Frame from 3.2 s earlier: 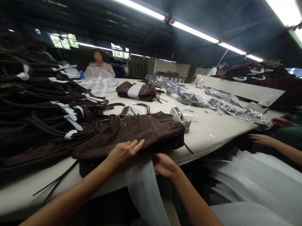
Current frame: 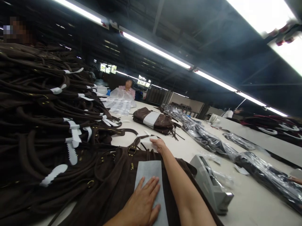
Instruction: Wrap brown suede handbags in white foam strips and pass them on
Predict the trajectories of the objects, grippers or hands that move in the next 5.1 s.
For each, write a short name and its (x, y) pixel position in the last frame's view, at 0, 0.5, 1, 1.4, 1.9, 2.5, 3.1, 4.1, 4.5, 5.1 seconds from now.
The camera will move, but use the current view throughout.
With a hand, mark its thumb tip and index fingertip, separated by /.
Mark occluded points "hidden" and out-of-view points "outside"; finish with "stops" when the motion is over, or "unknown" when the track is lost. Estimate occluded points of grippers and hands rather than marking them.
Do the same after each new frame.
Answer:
white foam strip: (150, 188) (150, 196) (149, 199) (148, 208) (148, 207) (152, 200) (150, 209) (148, 210) (149, 212) (149, 196)
left hand: (163, 208)/(164, 185) (159, 203)/(160, 185) (141, 171)/(145, 178) (148, 171)/(146, 173) (150, 170)/(148, 171) (156, 184)/(149, 187) (159, 194)/(149, 194) (153, 190)/(145, 192) (152, 190)/(145, 193) (140, 190)/(139, 179)

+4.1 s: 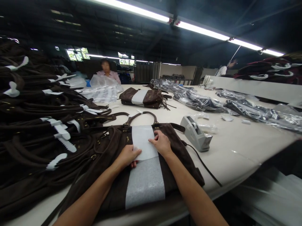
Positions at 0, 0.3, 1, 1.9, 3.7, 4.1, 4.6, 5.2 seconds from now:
white foam strip: (144, 164) (145, 165) (144, 156) (144, 155) (138, 151) (139, 153) (146, 154) (146, 155)
piece of clear tape: hidden hidden hidden hidden (203, 131) (208, 137) (210, 140) (212, 143)
left hand: (145, 152)/(139, 154) (144, 152)/(138, 155) (135, 154)/(133, 147) (150, 170)/(151, 153) (152, 172)/(155, 157) (153, 172)/(155, 156) (151, 165)/(155, 154) (150, 166)/(155, 154)
right hand: (150, 140)/(154, 134) (150, 138)/(153, 132) (152, 143)/(148, 138) (152, 145)/(147, 138) (207, 132)/(206, 135) (208, 137)/(211, 143) (212, 139)/(214, 145) (213, 141)/(215, 146)

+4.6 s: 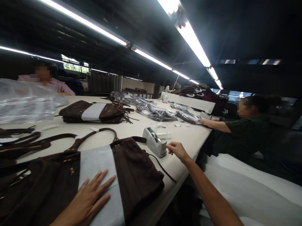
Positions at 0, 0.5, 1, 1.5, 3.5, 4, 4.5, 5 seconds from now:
white foam strip: (101, 183) (101, 184) (98, 198) (98, 201) (98, 193) stops
piece of clear tape: (166, 146) (167, 148) (155, 154) (105, 194) (110, 186) stops
piece of clear tape: hidden hidden hidden hidden hidden (160, 135) (167, 149) (168, 149)
left hand: (108, 195)/(114, 178) (107, 196)/(114, 178) (109, 197)/(114, 178) (106, 205)/(108, 181) unknown
right hand: (165, 145)/(168, 149) (167, 146)/(169, 150) (156, 153)/(157, 155) (104, 184)/(108, 188) (165, 135)/(164, 141) (161, 136)/(162, 137) (167, 149)/(167, 152) (166, 148)/(167, 151)

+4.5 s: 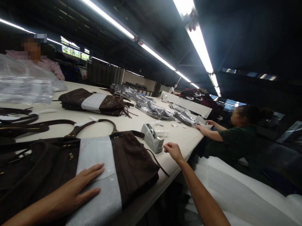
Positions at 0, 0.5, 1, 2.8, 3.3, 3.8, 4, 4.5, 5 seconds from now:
piece of clear tape: (163, 146) (164, 147) (163, 150) (101, 179) (97, 183) (98, 179) stops
piece of clear tape: hidden hidden hidden hidden hidden hidden hidden (156, 136) (163, 144)
right hand: (163, 146)/(163, 149) (163, 144)/(164, 148) (164, 147)/(164, 151) (95, 182)/(98, 182) (87, 205)/(100, 195) unknown

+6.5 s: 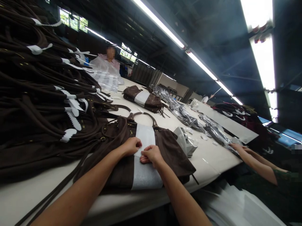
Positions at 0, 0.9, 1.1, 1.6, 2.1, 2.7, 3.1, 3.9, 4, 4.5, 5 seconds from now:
brown suede handbag: (142, 154) (142, 154) (142, 154) (142, 154) (142, 154) (142, 154) (142, 154) (142, 154) (142, 154) (146, 148) (141, 147)
white foam strip: (146, 156) (146, 156) (146, 156) (146, 156) (146, 156) (146, 156) (146, 156) (146, 156) (146, 156) (148, 150) (143, 146)
left hand: (137, 150)/(141, 148) (137, 150)/(142, 148) (137, 149)/(142, 148) (139, 150)/(142, 148) (137, 150)/(142, 148) (137, 150)/(141, 148) (136, 150)/(141, 148) (134, 158)/(145, 151) (136, 158)/(144, 151) (170, 150)/(162, 146) (177, 145)/(175, 144)
right hand: (140, 152)/(145, 149) (144, 167)/(149, 164) (156, 172)/(158, 174) (157, 156)/(156, 154) (147, 164)/(144, 155) (141, 172)/(137, 158) (151, 164)/(151, 152) (198, 164)/(189, 159) (201, 166)/(193, 158) (191, 172)/(190, 162) (192, 152)/(188, 151)

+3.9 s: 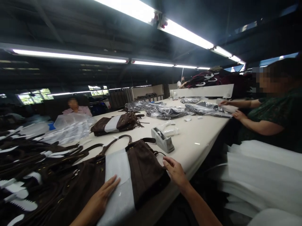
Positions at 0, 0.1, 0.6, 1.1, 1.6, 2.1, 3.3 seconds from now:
brown suede handbag: (116, 181) (116, 181) (118, 177) (118, 177) (110, 182) (110, 187) (122, 185)
white foam strip: (118, 183) (118, 183) (118, 179) (115, 176) (109, 181) (111, 187) (123, 183)
piece of clear tape: hidden hidden hidden hidden hidden (125, 176) (119, 182)
piece of clear tape: hidden hidden hidden hidden hidden (119, 180) (113, 189)
piece of clear tape: hidden hidden hidden hidden hidden (111, 184) (106, 193)
left hand: (107, 197)/(120, 180) (108, 195)/(118, 181) (132, 165)/(130, 164) (148, 151)/(147, 150) (153, 153)/(152, 154) (166, 172)/(161, 165) outside
right hand: (163, 161)/(162, 158) (161, 162)/(160, 156) (165, 170)/(163, 161) (161, 149)/(158, 151) (153, 143)/(148, 152) (142, 146)/(147, 146) (134, 149)/(130, 150)

